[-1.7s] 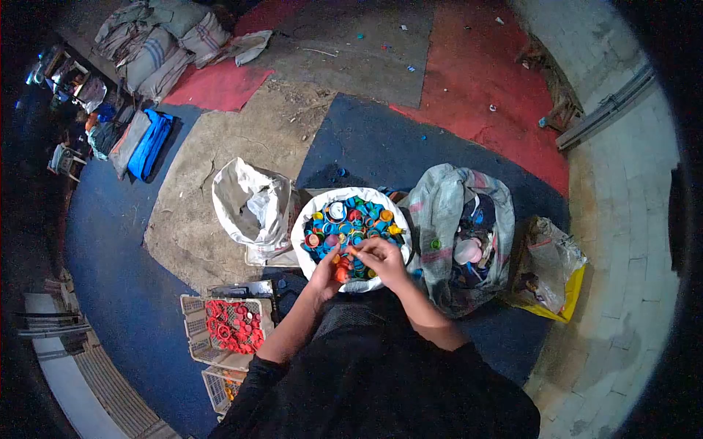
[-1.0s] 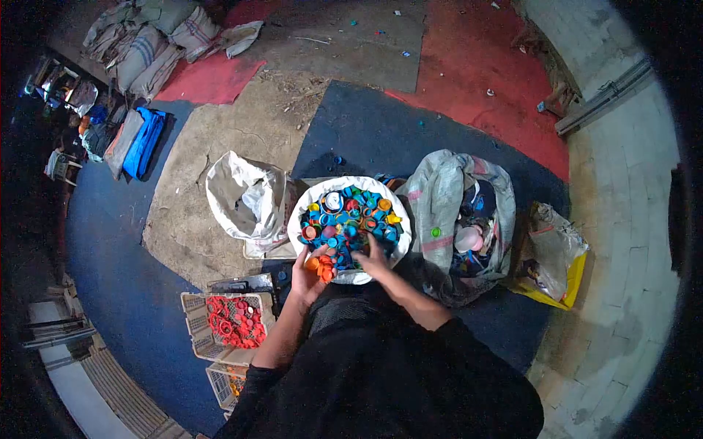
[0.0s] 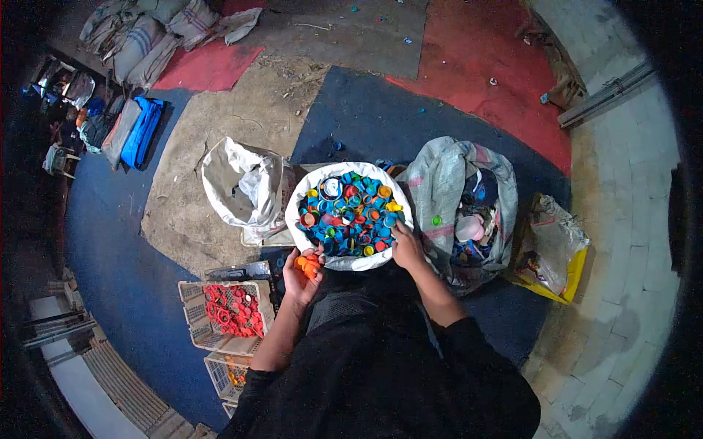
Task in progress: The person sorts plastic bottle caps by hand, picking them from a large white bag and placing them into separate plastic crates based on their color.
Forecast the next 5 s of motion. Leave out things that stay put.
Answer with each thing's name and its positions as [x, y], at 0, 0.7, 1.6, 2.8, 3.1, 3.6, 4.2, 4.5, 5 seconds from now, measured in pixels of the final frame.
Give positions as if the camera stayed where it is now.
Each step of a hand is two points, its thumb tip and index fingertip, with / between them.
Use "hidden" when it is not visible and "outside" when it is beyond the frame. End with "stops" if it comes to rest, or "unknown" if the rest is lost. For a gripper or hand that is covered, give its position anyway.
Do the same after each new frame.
handful of orange bottle caps: [308, 264] [310, 268] [310, 272] [318, 258] [316, 258] [317, 259] [313, 264] [317, 258] [335, 243]
left hand: [295, 250]/[311, 251] [296, 252]/[314, 253] [296, 258]/[315, 258] [306, 243]/[318, 246] [302, 244]/[314, 242] [305, 243]/[317, 242] [299, 249]/[312, 248] [306, 244]/[320, 240] [330, 225]/[347, 226]
right hand: [394, 241]/[391, 230] [398, 231]/[400, 231] [384, 238]/[388, 229] [388, 230]/[388, 222] [362, 244]/[366, 229] [390, 236]/[392, 232] [388, 239]/[392, 236] [385, 229]/[377, 229] [342, 247]/[339, 240]

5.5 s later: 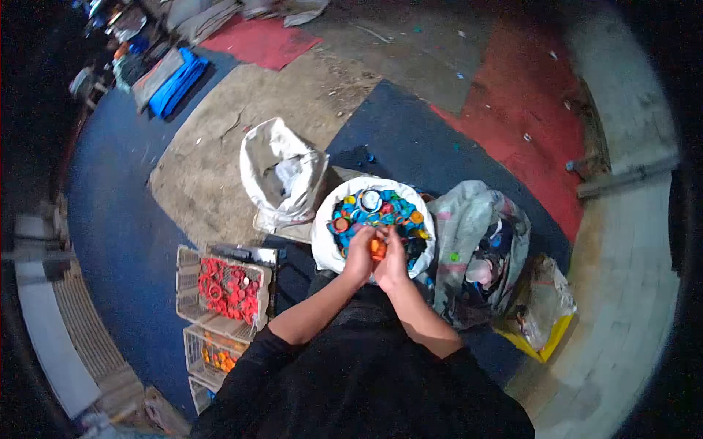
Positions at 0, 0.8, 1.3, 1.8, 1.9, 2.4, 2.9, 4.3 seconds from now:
handful of orange bottle caps: [377, 249] [249, 340] [258, 404] [243, 425] [238, 418] hidden hidden hidden
left hand: [370, 228]/[383, 234] [235, 345]/[231, 338] [251, 408]/[247, 409] [235, 425]/[232, 423] [232, 422]/[230, 418] [225, 425]/[228, 412] [312, 420]/[318, 420] [347, 285]/[348, 281]
right hand: [396, 227]/[379, 229] [237, 322]/[229, 327] [249, 399]/[242, 393] [230, 420]/[230, 421] [228, 411]/[228, 411] [220, 395]/[223, 389] [438, 365]/[446, 361] [387, 274]/[390, 265]

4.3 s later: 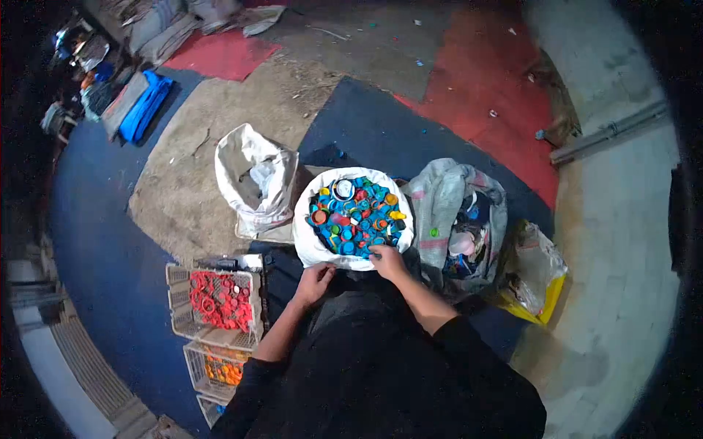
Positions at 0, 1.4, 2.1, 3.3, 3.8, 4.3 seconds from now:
handful of blue bottle caps: hidden hidden [302, 269] [311, 263] [336, 240] [321, 254]
left hand: [332, 271]/[333, 268] [303, 252]/[313, 254] [298, 256]/[306, 256] [309, 249]/[318, 249] [320, 223]/[345, 229] [313, 235]/[328, 241]
right hand: [370, 257]/[372, 247] [357, 261]/[355, 254] [352, 208]/[350, 199] [356, 237]/[355, 227] [363, 233]/[362, 227] [351, 231]/[349, 219]

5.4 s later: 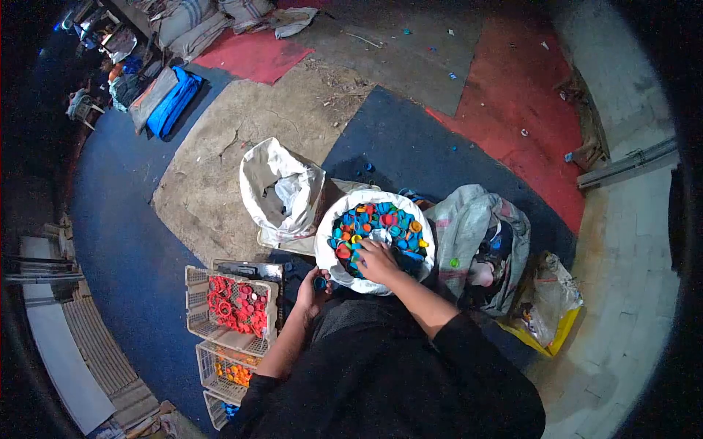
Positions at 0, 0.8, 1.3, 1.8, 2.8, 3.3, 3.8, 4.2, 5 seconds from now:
handful of blue bottle caps: [321, 284] [362, 269] [339, 282] [331, 282] [341, 278] [365, 270] [373, 266] [374, 265] [329, 261]
left hand: [316, 269]/[325, 273] [355, 250]/[372, 259] [334, 262]/[344, 275] [328, 263]/[332, 275] [337, 260]/[346, 272] [357, 248]/[375, 260] [361, 244]/[381, 257] [365, 244]/[380, 251] [326, 242]/[332, 253]
right hand: [358, 262]/[358, 251] [380, 264]/[376, 259] [390, 247]/[401, 233] [399, 247]/[400, 243] [413, 261]/[410, 256] [423, 255]/[413, 243] [403, 253]/[399, 248] [375, 270]/[378, 256] [396, 247]/[399, 244]

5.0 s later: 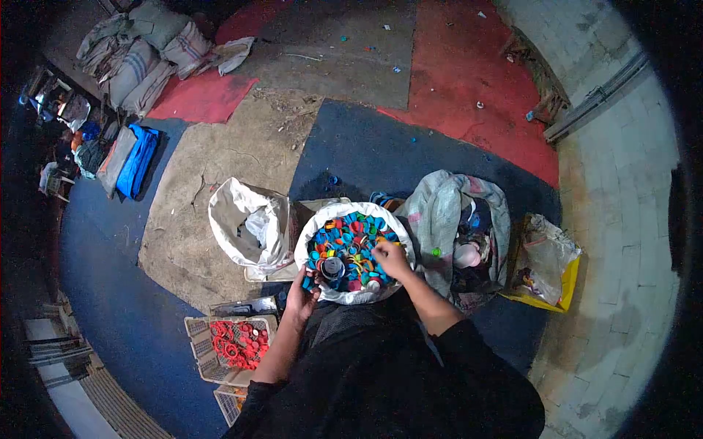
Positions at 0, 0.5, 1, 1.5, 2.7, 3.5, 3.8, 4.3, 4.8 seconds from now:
handful of blue bottle caps: [309, 283] [309, 287] [314, 295] [335, 286] [309, 301] [312, 307] [318, 308] [319, 309] [341, 294]
left hand: [301, 266]/[309, 275] [303, 272]/[309, 282] [306, 279]/[314, 288] [322, 270]/[338, 275] [303, 283]/[308, 293] [306, 287]/[312, 300] [313, 290]/[317, 303] [311, 293]/[321, 302] [330, 280]/[342, 286]
right hand: [371, 253]/[374, 250] [375, 235]/[382, 232] [363, 246]/[366, 235] [392, 259]/[388, 247] [359, 270]/[366, 251] [355, 231]/[354, 221] [346, 236]/[350, 221] [363, 254]/[358, 240] [370, 290]/[366, 268]

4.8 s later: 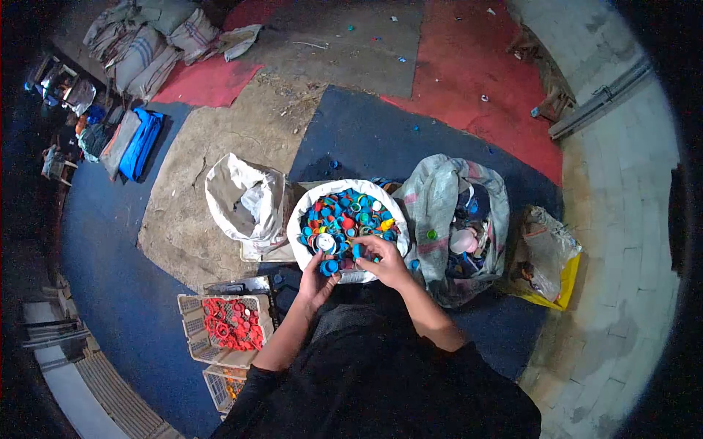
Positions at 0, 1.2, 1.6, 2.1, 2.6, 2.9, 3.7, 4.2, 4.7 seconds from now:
handful of blue bottle caps: [328, 267] [312, 274] [303, 271] [298, 265] [304, 263] [309, 260] [335, 247] [312, 259] [299, 262]
left hand: [318, 251]/[330, 258] [302, 257]/[313, 259] [291, 257]/[305, 254] [286, 252]/[299, 250] [290, 251]/[306, 247] [296, 249]/[309, 243] [323, 233]/[339, 229] [300, 247]/[312, 242] [285, 252]/[296, 247]
right hand: [358, 262]/[354, 239] [330, 273]/[320, 265] [344, 270]/[344, 259] [343, 202]/[342, 197] [351, 221]/[347, 210] [350, 229]/[351, 219] [352, 252]/[352, 247] [371, 235]/[384, 220] [348, 206]/[351, 202]

